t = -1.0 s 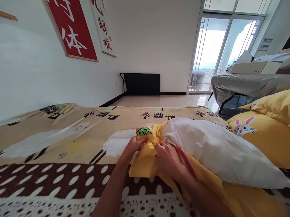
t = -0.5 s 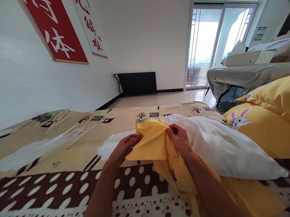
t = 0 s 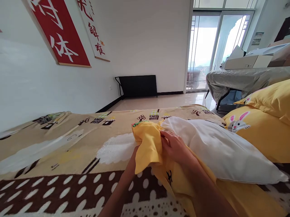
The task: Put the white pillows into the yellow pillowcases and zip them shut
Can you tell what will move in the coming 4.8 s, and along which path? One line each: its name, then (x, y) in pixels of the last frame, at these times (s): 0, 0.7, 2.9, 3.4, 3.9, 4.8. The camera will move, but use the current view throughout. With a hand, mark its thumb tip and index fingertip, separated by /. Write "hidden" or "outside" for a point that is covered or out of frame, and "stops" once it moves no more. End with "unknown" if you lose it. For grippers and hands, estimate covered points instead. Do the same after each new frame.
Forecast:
yellow pillowcase: (168, 160) (167, 169) (166, 161) (165, 162) (159, 161) (146, 186)
white pillow: (220, 149) (220, 149) (220, 149) (220, 149) (214, 156) (195, 156)
right hand: (163, 141)/(157, 136) (160, 156)/(158, 159) (161, 147)/(156, 144) (170, 138)/(172, 143) (164, 135)/(166, 143) (173, 187)/(170, 185)

